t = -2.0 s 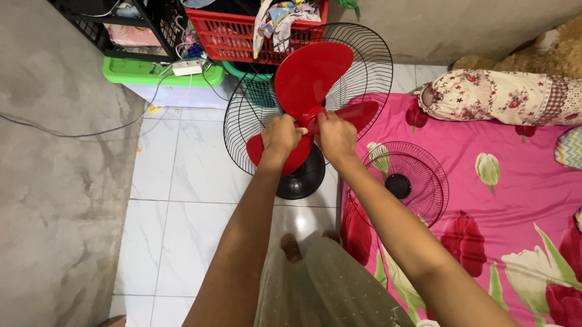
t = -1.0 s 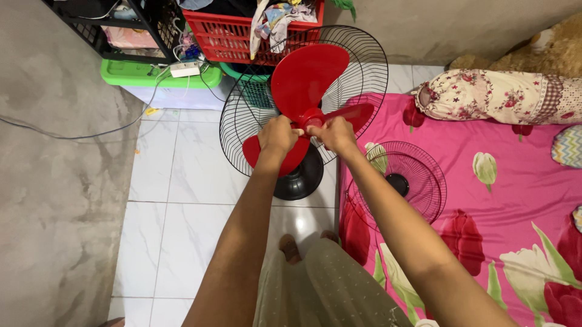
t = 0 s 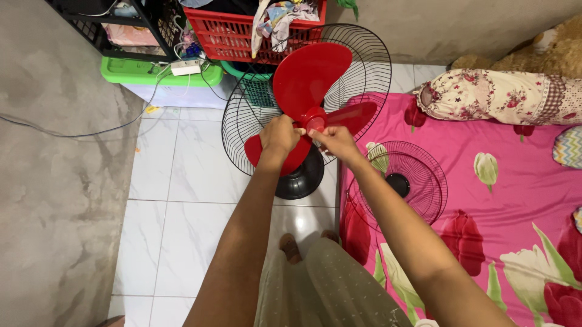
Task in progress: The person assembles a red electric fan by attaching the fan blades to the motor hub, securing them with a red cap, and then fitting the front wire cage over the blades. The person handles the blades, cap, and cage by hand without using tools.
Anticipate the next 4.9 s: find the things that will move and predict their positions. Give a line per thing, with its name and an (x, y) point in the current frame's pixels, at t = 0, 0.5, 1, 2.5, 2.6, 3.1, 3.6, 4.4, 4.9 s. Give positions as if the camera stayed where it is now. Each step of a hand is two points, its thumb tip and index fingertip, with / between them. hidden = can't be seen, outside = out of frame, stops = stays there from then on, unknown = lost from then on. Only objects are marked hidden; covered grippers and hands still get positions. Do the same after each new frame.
right hand: (309, 130)/(319, 141) (311, 131)/(326, 137) (315, 136)/(323, 123) (310, 134)/(322, 125) (310, 134)/(321, 124) (318, 115)/(312, 138) (311, 120)/(318, 136) (307, 127)/(324, 132) (311, 129)/(320, 131)

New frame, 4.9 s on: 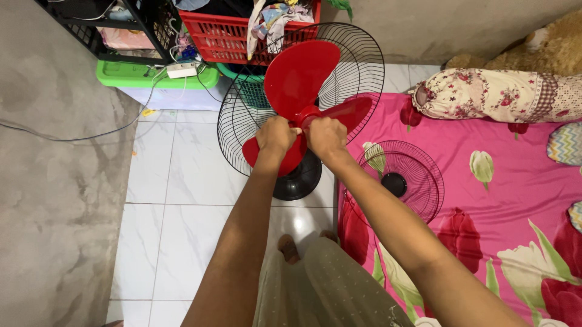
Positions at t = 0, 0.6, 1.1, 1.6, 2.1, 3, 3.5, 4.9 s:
red fan blade cap: (309, 122) (310, 121) (311, 126) (311, 134) stops
red three-blade fan propeller: (306, 112) (307, 112) (308, 117) (304, 115) (261, 140) stops
black wire front fan cage: (393, 184) (393, 184) (393, 184) (393, 184) (393, 184) (393, 184) (393, 184) (403, 209)
left hand: (300, 129)/(289, 126) (300, 130)/(288, 128) (300, 132)/(288, 131) (299, 130)/(288, 126) (303, 161)/(293, 140) (343, 218)/(351, 206) (341, 226)/(345, 216) (337, 219)/(327, 207)
right hand: (308, 130)/(317, 132) (313, 132)/(315, 130) (307, 137)/(318, 139) (329, 161)/(328, 168) (378, 200)/(374, 205) (427, 253)/(422, 255) (410, 261)/(420, 254) (372, 251)/(377, 240)

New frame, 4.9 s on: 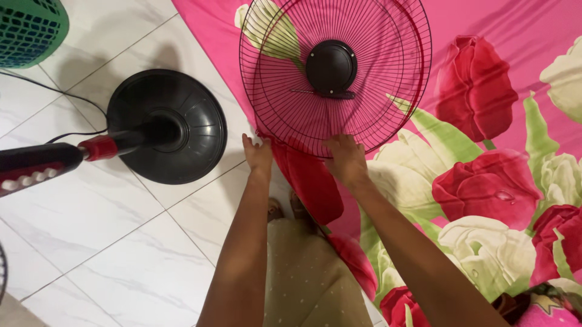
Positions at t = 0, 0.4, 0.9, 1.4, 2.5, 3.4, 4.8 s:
black wire front fan cage: (332, 66) (332, 69) (337, 70) (351, 64) (420, 51) outside outside
thin red fan rim ring: (340, 77) (342, 75) (348, 83) (379, 97) outside hidden hidden
left hand: (267, 140)/(246, 134) (268, 133)/(268, 129) (275, 129)/(269, 128) (279, 122)/(277, 118) (246, 146)/(247, 134) (5, 33)/outside unknown
right hand: (328, 162)/(325, 143) (322, 162)/(317, 133) (329, 156)/(319, 148) (349, 145)/(345, 141) (579, 126)/(568, 129) outside (431, 122)/(440, 172)

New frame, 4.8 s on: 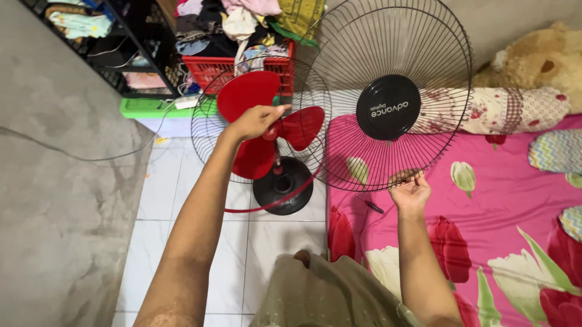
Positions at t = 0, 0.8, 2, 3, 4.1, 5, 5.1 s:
black wire front fan cage: (389, 104) (327, 121) (263, 167) (282, 132) (262, 145) (263, 159) (263, 160)
thin red fan rim ring: (266, 156) (243, 182) (200, 194) (194, 164) (224, 133) (181, 156) (167, 160)
left hand: (282, 110)/(289, 109) (215, 134)/(218, 142) (147, 154)/(152, 159) (154, 105)/(166, 113) (206, 77)/(210, 87) (168, 105)/(172, 96) (148, 112)/(153, 102)
right hand: (420, 172)/(418, 176) (379, 157)/(361, 154) (330, 81)/(335, 107) (344, 158)/(330, 174) (336, 47)/(325, 51) (248, 75)/(279, 80) (251, 76)/(280, 82)

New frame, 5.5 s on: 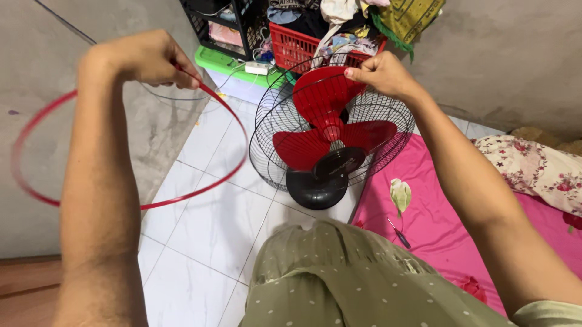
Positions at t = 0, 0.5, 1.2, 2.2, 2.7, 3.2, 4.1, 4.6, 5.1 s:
black wire front fan cage: (337, 153) (328, 152) (332, 151) (333, 152) (327, 149) (329, 146) (347, 140) stops
thin red fan rim ring: (130, 144) (177, 158) (291, 145) (333, 133) (331, 130) (328, 122) (340, 124) stops
left hand: (193, 88)/(198, 80) (199, 120)/(212, 103) (298, 100)/(320, 92) (324, 66)/(326, 59) (318, 64)/(321, 57) (318, 59)/(321, 52) (322, 57)/(322, 53) (321, 59)/(322, 56) (325, 57)/(325, 50)
right hand: (349, 73)/(378, 84) (351, 63)/(373, 81) (354, 61)/(376, 79) (355, 62)/(365, 78) (363, 66)/(361, 73) (392, 86)/(393, 75) (417, 123)/(419, 120) (422, 112)/(424, 105) (421, 120)/(413, 120)

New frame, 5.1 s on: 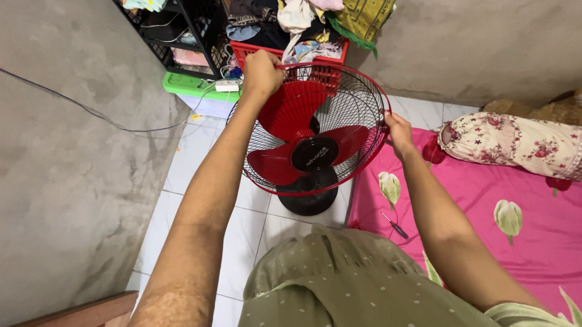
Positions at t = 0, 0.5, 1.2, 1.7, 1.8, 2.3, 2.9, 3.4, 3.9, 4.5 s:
black wire front fan cage: (315, 149) (310, 150) (310, 151) (310, 152) (310, 152) (200, 202) stops
thin red fan rim ring: (315, 129) (311, 136) (311, 137) (311, 137) (310, 138) (298, 133) (307, 133) (308, 133) (307, 132) (302, 135)
left hand: (282, 71)/(281, 64) (278, 71)/(277, 65) (286, 72)/(288, 63) (287, 72)/(290, 65) (285, 72)/(289, 64) (283, 75)/(291, 68) (281, 78)/(287, 73) (280, 79)/(286, 74) (280, 80)/(287, 71) (267, 87)/(273, 76)
right hand: (387, 113)/(379, 114) (385, 119)/(379, 126) (386, 121)/(381, 129) (384, 122)/(380, 129) (384, 122)/(381, 130) (380, 119)/(382, 127) (381, 122)/(385, 129) (381, 122)/(383, 131) (379, 121)/(381, 130) (376, 126)/(375, 133)

